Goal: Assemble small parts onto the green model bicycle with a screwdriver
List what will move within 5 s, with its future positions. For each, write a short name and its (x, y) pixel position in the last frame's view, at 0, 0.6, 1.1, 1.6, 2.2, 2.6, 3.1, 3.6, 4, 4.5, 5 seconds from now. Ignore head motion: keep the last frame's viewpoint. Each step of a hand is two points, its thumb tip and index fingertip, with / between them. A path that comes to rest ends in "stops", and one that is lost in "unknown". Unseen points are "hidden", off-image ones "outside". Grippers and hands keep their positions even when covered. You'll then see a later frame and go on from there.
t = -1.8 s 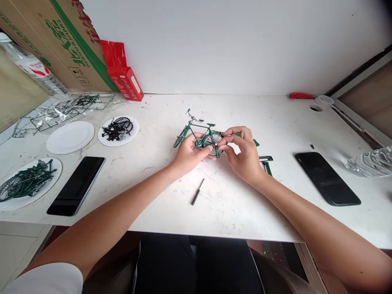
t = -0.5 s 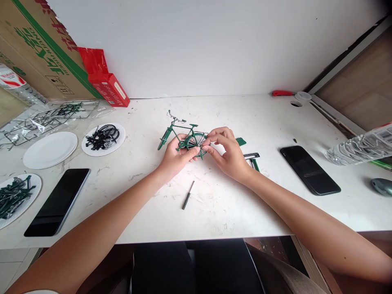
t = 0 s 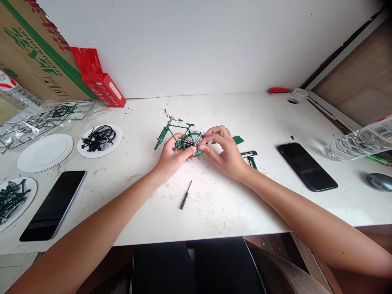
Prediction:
green model bicycle: (179, 136) (178, 136) (177, 136) (178, 135) (179, 137) (178, 138) (173, 137) (167, 133) (163, 131) (163, 133) (164, 134)
left hand: (198, 147)/(189, 141) (199, 147)/(189, 141) (198, 147)/(188, 141) (199, 146)/(189, 140) (200, 148)/(190, 141) (201, 149)/(191, 142) (196, 144)/(185, 140) (189, 137)/(177, 136) (186, 133)/(172, 133) (186, 135)/(174, 133) (188, 136)/(177, 135)
right hand: (202, 146)/(200, 146) (201, 146)/(200, 147) (202, 141)/(204, 144) (207, 137)/(205, 147) (205, 139)/(207, 148) (206, 138)/(205, 147) (206, 166)/(211, 168) (211, 171)/(211, 172) (205, 163)/(203, 163) (196, 158)/(194, 160) (193, 167)/(193, 169)

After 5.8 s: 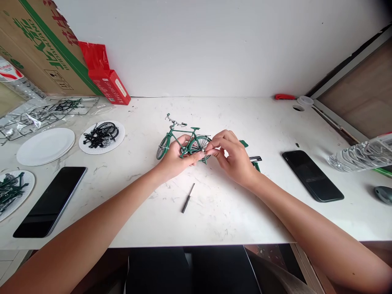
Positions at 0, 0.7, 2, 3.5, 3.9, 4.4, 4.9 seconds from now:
small black screwdriver: (187, 199) (187, 199) (187, 199) (187, 199) (187, 199) (186, 202) (222, 141)
left hand: (207, 154)/(196, 146) (205, 154)/(197, 148) (208, 156)/(199, 149) (206, 153)/(197, 149) (205, 149)/(195, 147) stops
right hand: (210, 147)/(207, 152) (206, 152)/(207, 154) (208, 157)/(211, 154) (205, 153)/(207, 153) (215, 140)/(213, 144) (187, 201)/(184, 207) (221, 145)/(216, 135)

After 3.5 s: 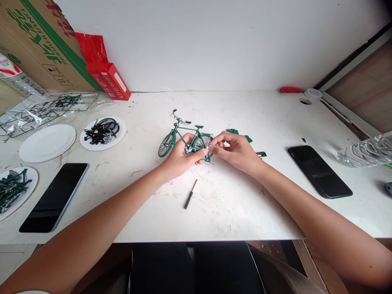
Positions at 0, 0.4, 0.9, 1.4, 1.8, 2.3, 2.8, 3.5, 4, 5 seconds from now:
small black screwdriver: (190, 195) (190, 195) (188, 199) (226, 136) (218, 138) (218, 138) (219, 142) (219, 145) (218, 148) (216, 149)
left hand: (209, 149)/(199, 145) (208, 145)/(198, 142) (204, 141)/(193, 139) (205, 143)/(196, 140) (206, 144)/(197, 140) (205, 144)/(196, 141) (202, 144)/(192, 141) stops
right hand: (208, 148)/(210, 149) (218, 135)/(216, 139) (190, 197)/(187, 203) (225, 139)/(220, 129) (222, 139)/(219, 136) (218, 140)/(216, 139) (216, 144)/(216, 146) (215, 148)/(218, 149) (213, 149)/(217, 150) (210, 148)/(214, 157)

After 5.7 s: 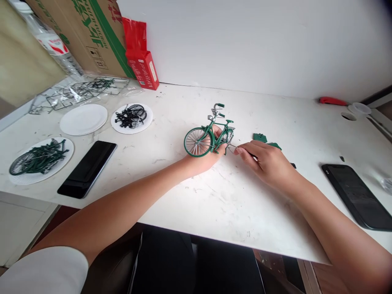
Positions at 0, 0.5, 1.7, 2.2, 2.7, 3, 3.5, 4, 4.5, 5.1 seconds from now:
green model bicycle: (210, 136) (212, 137) (207, 128) (221, 132) (236, 124) (227, 125) (214, 124) (209, 123) stops
small black screwdriver: (241, 150) (242, 148) (226, 162) stops
left hand: (225, 145)/(226, 133) (226, 144)/(225, 131) (230, 135)/(218, 128) (238, 143)/(224, 132) (237, 137)/(233, 136) (231, 134)/(239, 118) (229, 130)/(223, 116) (223, 129)/(210, 119) stops
right hand: (239, 151)/(237, 157) (241, 140)/(235, 160) (239, 141)/(236, 144) (244, 143)/(241, 149) (263, 143)/(265, 134) (259, 141)/(257, 130) (258, 138)/(252, 131) (231, 152)/(228, 149) (238, 148)/(236, 154) (259, 137)/(256, 148)

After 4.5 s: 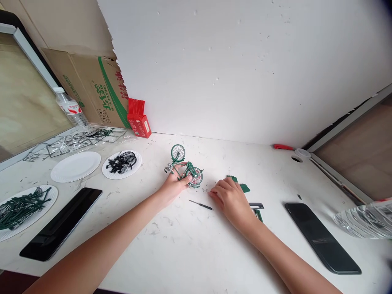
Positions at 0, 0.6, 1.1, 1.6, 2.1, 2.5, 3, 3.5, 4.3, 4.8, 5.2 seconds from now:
thin silver wire part: hidden (219, 182) (215, 184) (212, 184) (211, 184) (213, 186) (212, 187) (217, 185) (210, 189) (209, 190) (206, 191)
left hand: (195, 175)/(187, 165) (196, 177)/(188, 163) (196, 179)/(190, 164) (196, 179)/(191, 165) (195, 179)/(192, 167) (196, 180)/(192, 167) (196, 180)/(192, 168) (196, 180)/(192, 167) (197, 181)/(192, 167) (201, 184)/(196, 165) (202, 183)/(196, 163)
right hand: (211, 191)/(211, 196) (223, 183)/(224, 191) (218, 184)/(218, 194) (215, 183)/(214, 188) (216, 186)/(214, 180) (216, 188)/(214, 188) (215, 190)/(216, 187) (222, 187)/(219, 181) (214, 189)/(216, 187) (212, 191)/(213, 191) (211, 191)/(211, 193)

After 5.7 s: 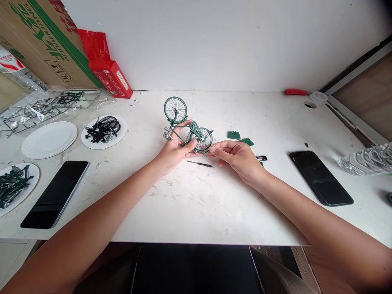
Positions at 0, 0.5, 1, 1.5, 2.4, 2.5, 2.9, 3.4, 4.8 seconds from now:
green model bicycle: (187, 129) (188, 129) (188, 129) (191, 130) (193, 132) (193, 132) (194, 133) (192, 132) (187, 130)
left hand: (201, 141)/(193, 119) (202, 142)/(194, 118) (202, 142)/(194, 119) (204, 145)/(196, 122) (207, 153)/(198, 134) (207, 154)/(198, 135) (207, 154)/(199, 136) (208, 153)/(197, 135) (205, 148)/(193, 132)
right hand: (211, 149)/(211, 151) (211, 149)/(211, 151) (211, 148)/(211, 152) (208, 151)/(210, 153) (204, 159)/(207, 157) (204, 159)/(207, 158) (204, 160)/(206, 159) (223, 137)/(221, 147) (216, 148)/(215, 150)

